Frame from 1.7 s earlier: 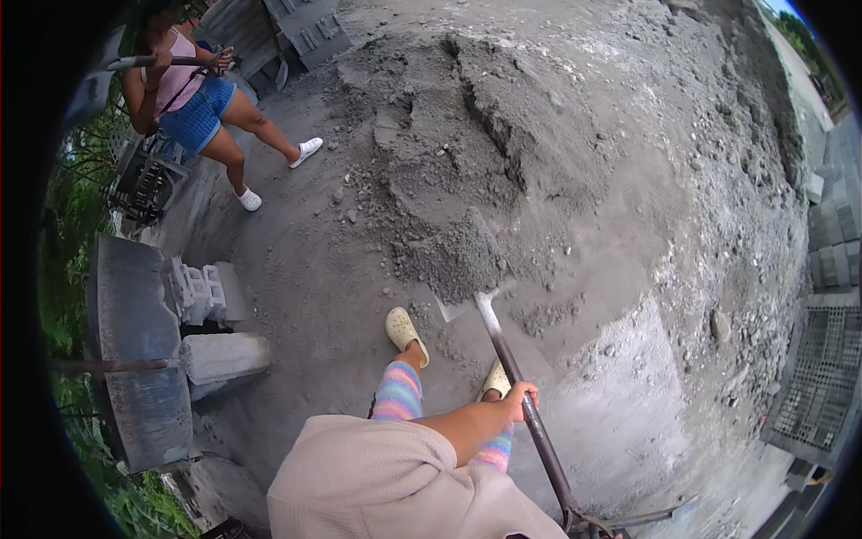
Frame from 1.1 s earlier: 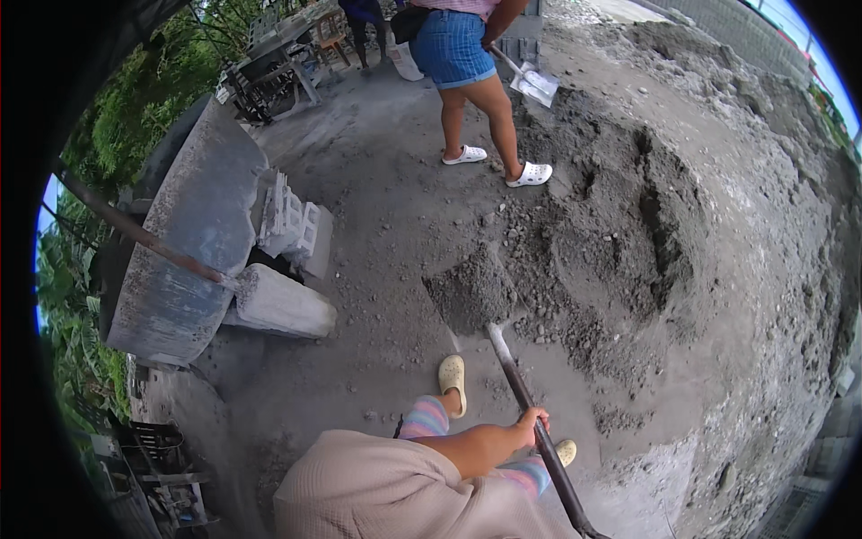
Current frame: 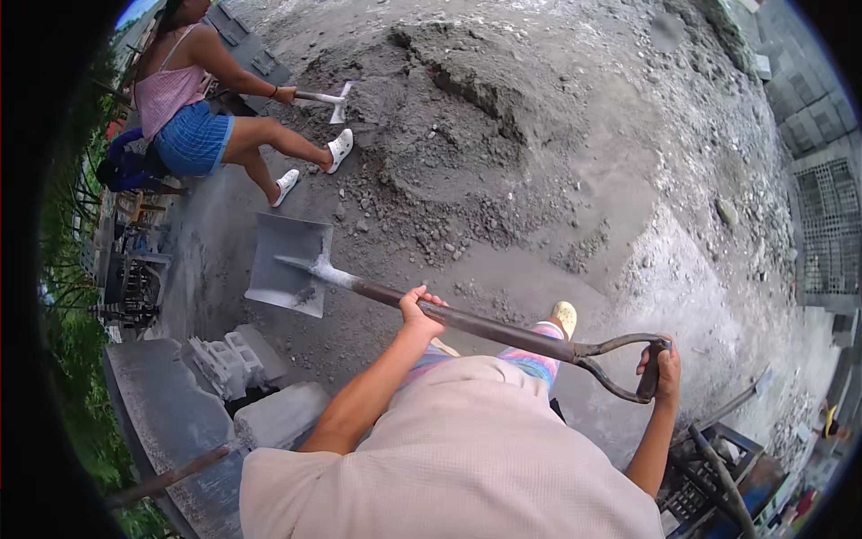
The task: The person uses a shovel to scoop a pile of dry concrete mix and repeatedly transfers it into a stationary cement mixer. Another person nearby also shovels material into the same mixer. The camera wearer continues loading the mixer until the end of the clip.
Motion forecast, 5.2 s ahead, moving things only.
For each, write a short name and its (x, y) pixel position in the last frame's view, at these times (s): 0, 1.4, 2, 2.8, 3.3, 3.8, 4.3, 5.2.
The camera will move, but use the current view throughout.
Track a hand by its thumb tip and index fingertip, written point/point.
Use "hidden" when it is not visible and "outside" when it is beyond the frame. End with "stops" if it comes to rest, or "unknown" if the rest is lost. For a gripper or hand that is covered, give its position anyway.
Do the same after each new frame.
metal shovel with D-handle: (438, 313) (592, 296) (557, 289) (447, 307) (152, 383) (389, 301) (562, 286) (601, 325)
left hand: (423, 287)/(422, 297) (607, 301)/(604, 308) (570, 296)/(566, 299) (485, 310)/(486, 315) (137, 364)/(141, 371) (387, 280)/(388, 287) (544, 271)/(541, 278) (611, 331)/(607, 334)
right hand: (664, 352)/(657, 338) (720, 390)/(704, 403) (669, 413)/(655, 421) unknown

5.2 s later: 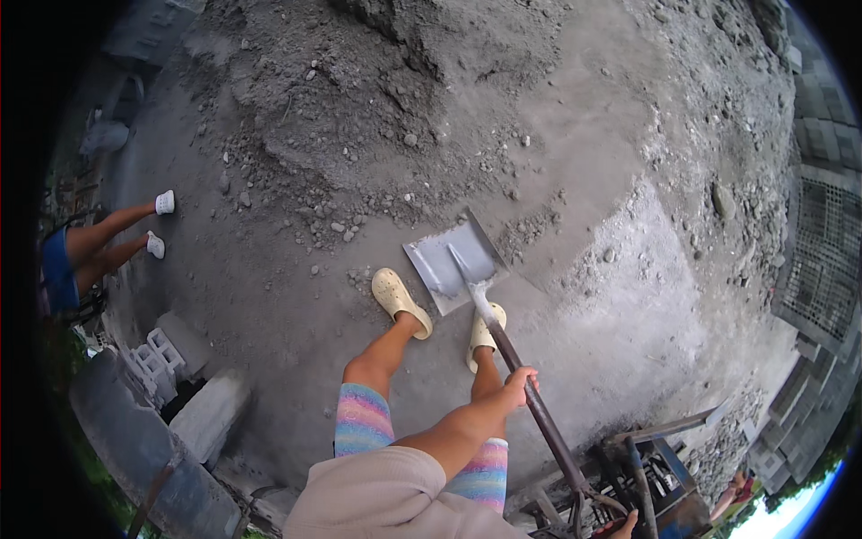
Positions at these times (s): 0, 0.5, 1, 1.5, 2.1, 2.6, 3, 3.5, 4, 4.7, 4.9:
metal shovel with D-handle: (517, 371) (465, 299) (508, 389) (358, 376) hidden (169, 414) (264, 462) (373, 525) (391, 527) (347, 514) (347, 518)
left hand: (534, 367)/(529, 370) (474, 287)/(471, 289) (538, 382)/(531, 384) (408, 365)/(408, 366) unknown
right hand: (639, 508)/(619, 519) (585, 433)/(568, 440) (659, 532)/outside (629, 523)/(617, 538) unknown

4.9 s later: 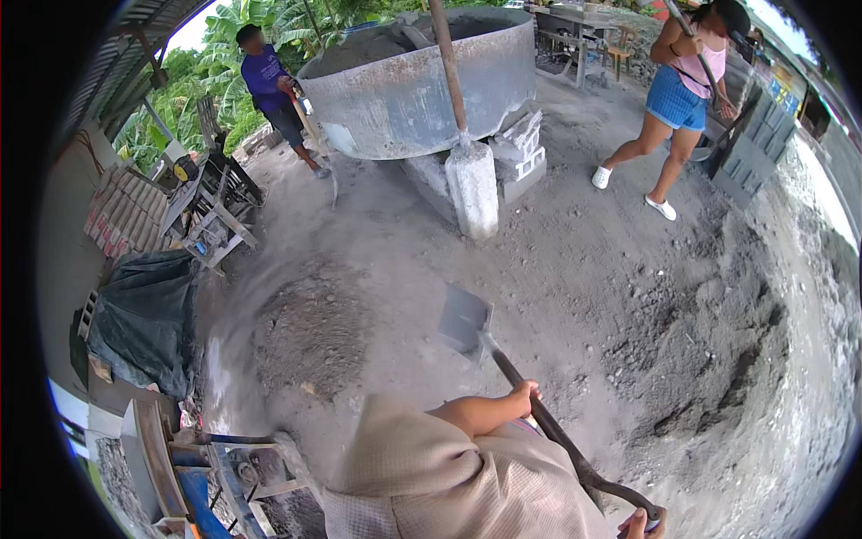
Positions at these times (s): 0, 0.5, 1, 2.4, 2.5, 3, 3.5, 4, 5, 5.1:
metal shovel with D-handle: (528, 398) (513, 391) (490, 402) (342, 375) (343, 370) (407, 365) (357, 363) (326, 360) (321, 127) (331, 132)
left hand: (537, 384)/(534, 389) (519, 374)/(517, 380) (495, 380)/(494, 384) (353, 372)/(352, 377) (356, 368)/(356, 374) (424, 359)/(423, 365) (368, 361)/(367, 366) (341, 360)/(338, 364) (316, 98)/(314, 99) (316, 105)/(315, 108)
right hand: (644, 511)/(641, 516) (643, 477)/(645, 476) (626, 460)/(633, 461) (446, 374)/(443, 396) (449, 368)/(445, 389) (478, 326)/(471, 341) (436, 346)/(437, 358) (409, 357)/(407, 368) (380, 204)/(369, 211) (404, 197)/(392, 209)

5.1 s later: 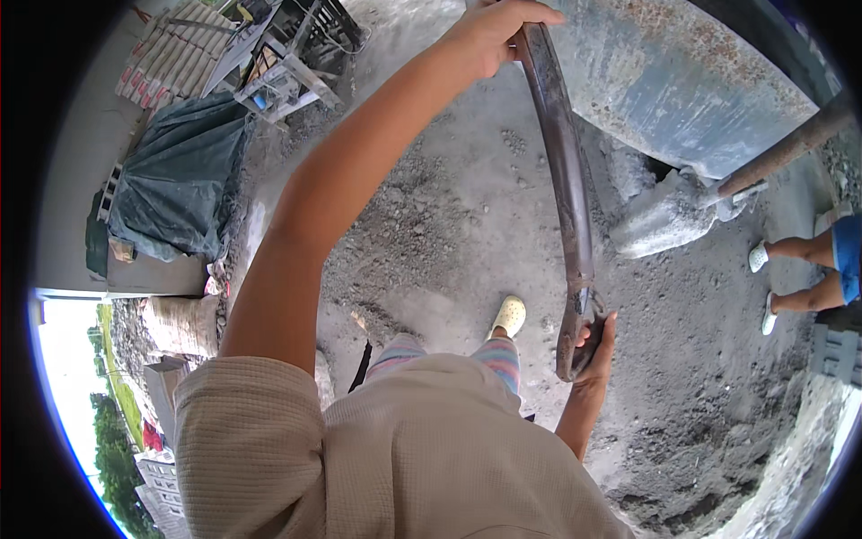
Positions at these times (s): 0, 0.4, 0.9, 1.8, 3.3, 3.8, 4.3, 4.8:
metal shovel with D-handle: (552, 108) (475, 279) (502, 317) (415, 306) (491, 327) (406, 300) (412, 322) (435, 327)
left hand: (542, 23)/(534, 25) (482, 267)/(478, 271) (519, 317)/(515, 320) (426, 300)/(424, 302) (508, 322)/(504, 325) (419, 296)/(415, 301) (422, 318)/(420, 322) (443, 315)/(441, 319)
right hand: (614, 315)/(589, 325) (647, 399)/(634, 414) (635, 380)/(626, 398) (551, 401)/(542, 413) (647, 412)/(638, 426) (510, 328)/(504, 341) (519, 373)/(514, 384) (585, 424)/(573, 440)

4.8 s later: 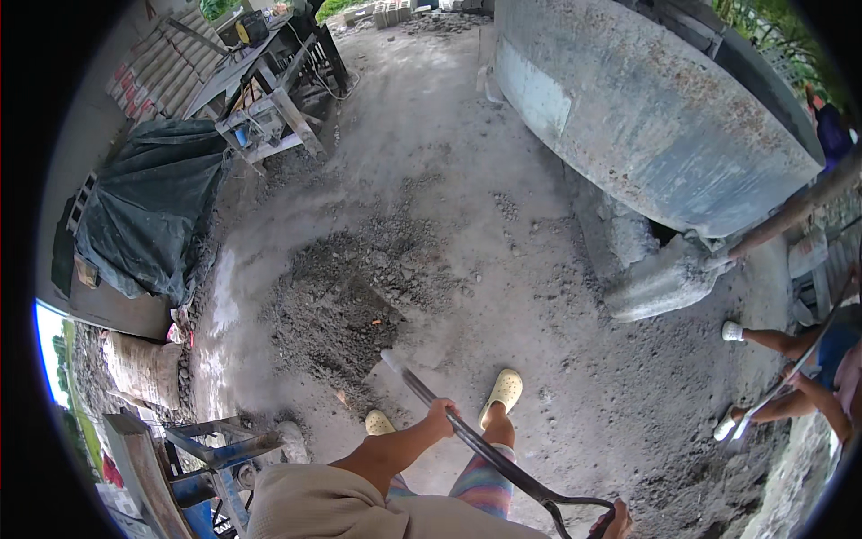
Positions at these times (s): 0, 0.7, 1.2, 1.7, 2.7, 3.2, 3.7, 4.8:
metal shovel with D-handle: (450, 418) (650, 99) (463, 233) (305, 349) (312, 312) (246, 317) (186, 328) (489, 498)
small tan scrap of debris: (342, 398) (342, 398) (342, 398) (342, 398) (360, 392) (324, 385) hidden (194, 374)
left hand: (452, 401)/(450, 405) (651, 54)/(610, 37) (491, 237)/(474, 240) (343, 334)/(356, 336) (345, 392)/(347, 396) (285, 380)/(287, 384) (215, 364)/(219, 366) (501, 486)/(498, 489)
right hand: (621, 500)/(610, 516) (621, 369)/(612, 381) (724, 383)/(707, 402) (261, 392)/(286, 387) (310, 386)/(319, 378) (179, 246)/(198, 250) (154, 289)/(158, 282) outside

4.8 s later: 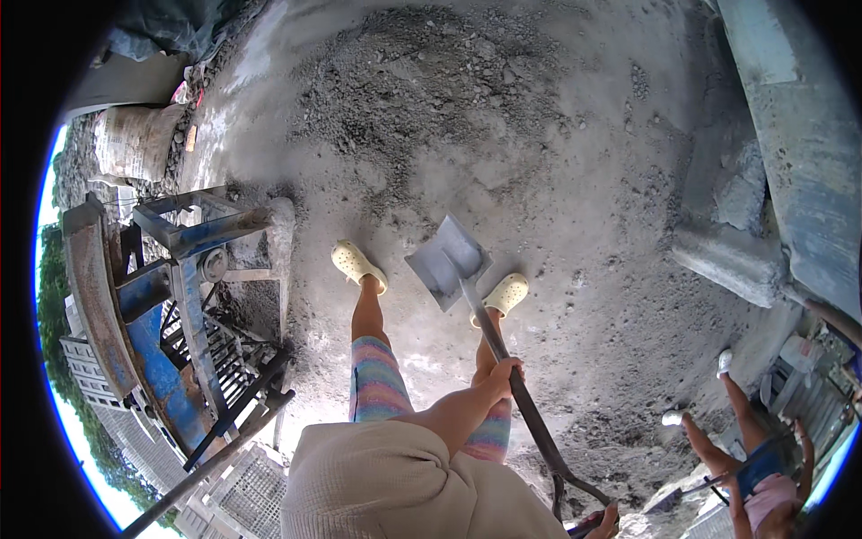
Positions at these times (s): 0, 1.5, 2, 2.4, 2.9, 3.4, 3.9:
metal shovel with D-handle: (512, 375) (407, 296) (527, 230) hidden (702, 82) (397, 215) (525, 277)
left hand: (523, 362)/(518, 365) (421, 279)/(414, 283) (511, 174)/(506, 175) unknown
right hand: (612, 506)/(601, 510) (520, 487)/(500, 493) (604, 435)/(587, 443) (705, 322)/(696, 337) (663, 402)/(633, 403) (580, 444)/(550, 460) (629, 467)/(606, 476)

